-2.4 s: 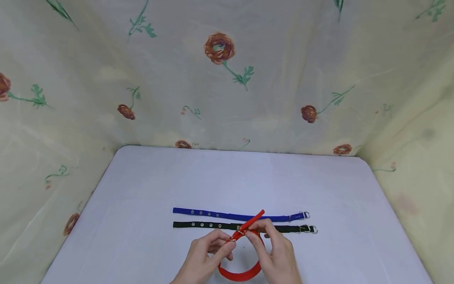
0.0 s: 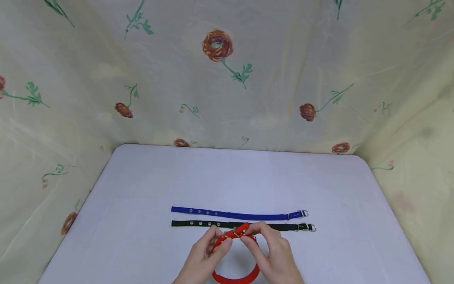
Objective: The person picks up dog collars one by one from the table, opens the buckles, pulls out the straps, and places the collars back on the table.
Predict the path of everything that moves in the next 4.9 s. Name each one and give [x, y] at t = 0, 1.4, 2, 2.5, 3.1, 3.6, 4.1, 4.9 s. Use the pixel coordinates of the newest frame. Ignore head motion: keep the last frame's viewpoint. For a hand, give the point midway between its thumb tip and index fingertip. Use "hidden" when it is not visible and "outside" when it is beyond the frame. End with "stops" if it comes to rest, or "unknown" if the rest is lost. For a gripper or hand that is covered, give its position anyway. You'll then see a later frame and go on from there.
red dog collar: [236, 281] [237, 258] [248, 262] [254, 253] [247, 225] [246, 200] [242, 198] [242, 201]
left hand: [239, 232] [241, 238] [231, 242] [221, 226] [194, 201] [194, 193] [191, 187] [195, 193]
right hand: [249, 229] [252, 233] [274, 215] [295, 207] [318, 193] [318, 191] [303, 193] [301, 195]

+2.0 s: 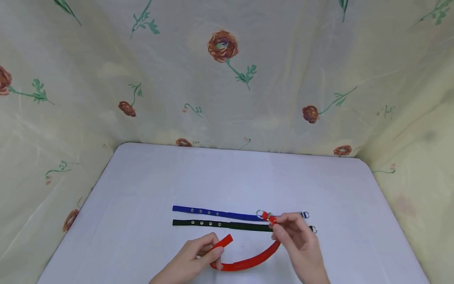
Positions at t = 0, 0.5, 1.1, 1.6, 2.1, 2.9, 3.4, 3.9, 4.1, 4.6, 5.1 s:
red dog collar: [250, 263] [256, 254] [248, 225] [247, 200] [243, 199] stops
left hand: [233, 243] [223, 226] [196, 201] [196, 193] [193, 186] [196, 192] [195, 189] [197, 201] [196, 204] [195, 205] [192, 200]
right hand: [276, 216] [297, 208] [320, 195] [320, 193] [305, 194] [302, 197] [304, 197] [298, 202] [298, 208] [299, 212] [301, 204]

